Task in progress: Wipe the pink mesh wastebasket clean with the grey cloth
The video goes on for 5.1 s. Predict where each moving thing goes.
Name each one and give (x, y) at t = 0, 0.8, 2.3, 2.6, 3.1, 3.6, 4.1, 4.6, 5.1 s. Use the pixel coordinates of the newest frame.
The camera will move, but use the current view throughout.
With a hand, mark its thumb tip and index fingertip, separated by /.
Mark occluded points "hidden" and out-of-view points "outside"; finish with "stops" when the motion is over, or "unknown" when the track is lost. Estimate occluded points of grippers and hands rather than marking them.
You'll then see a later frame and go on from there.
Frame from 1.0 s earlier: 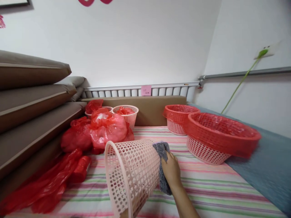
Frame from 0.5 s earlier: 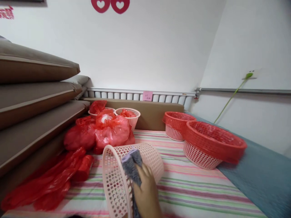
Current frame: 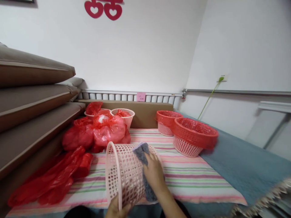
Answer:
pink mesh wastebasket: hidden (127, 171) (123, 169) (121, 168) (119, 168) (122, 163) (119, 165) (118, 172) (121, 172)
grey cloth: (145, 167) (166, 175) (117, 145) (129, 139) (132, 161) (123, 142) (137, 152) (120, 150) (124, 140)
right hand: (149, 165)/(143, 152) (163, 160)/(161, 154) (115, 140)/(111, 139) (127, 134)/(124, 134) (128, 154)/(121, 151) (119, 138)/(117, 137) (134, 146)/(129, 144) (116, 146)/(108, 143) (121, 135)/(118, 134)

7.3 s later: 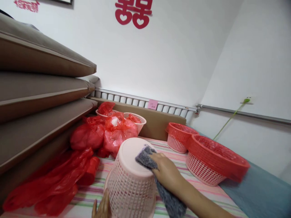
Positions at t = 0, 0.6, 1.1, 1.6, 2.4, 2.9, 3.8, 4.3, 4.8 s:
grey cloth: (158, 177) (126, 157) (148, 146) (136, 178) (142, 141) (151, 177) (153, 176) (148, 145) (128, 150)
right hand: (155, 168)/(145, 158) (120, 151)/(118, 149) (142, 138)/(141, 139) (134, 179)/(122, 164) (139, 137)/(138, 136) (151, 169)/(140, 156) (155, 173)/(144, 154) (142, 135)/(142, 136) (122, 146)/(118, 146)

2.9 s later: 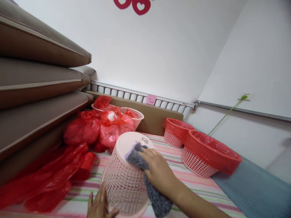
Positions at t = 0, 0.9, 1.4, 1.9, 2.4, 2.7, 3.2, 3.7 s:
grey cloth: (148, 174) (149, 172) (145, 140) (124, 146) (149, 161) (152, 144) (131, 136) (134, 156)
right hand: (147, 166)/(136, 152) (151, 169)/(141, 150) (140, 131)/(139, 132) (118, 142)/(114, 142) (150, 156)/(136, 149) (148, 138)/(144, 135) (127, 133)/(124, 131) (132, 161)/(121, 154)

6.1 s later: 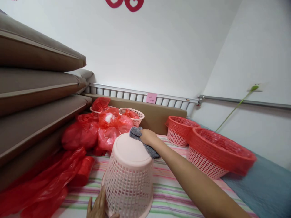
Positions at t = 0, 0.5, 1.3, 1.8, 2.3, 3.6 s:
grey cloth: (144, 140) (139, 176) (138, 141) (152, 158) (130, 167) (136, 176)
right hand: (139, 137)/(139, 135) (136, 173)/(126, 156) (135, 135)/(135, 133) (148, 147)/(144, 144) (123, 160)/(118, 154) (131, 168)/(121, 157)

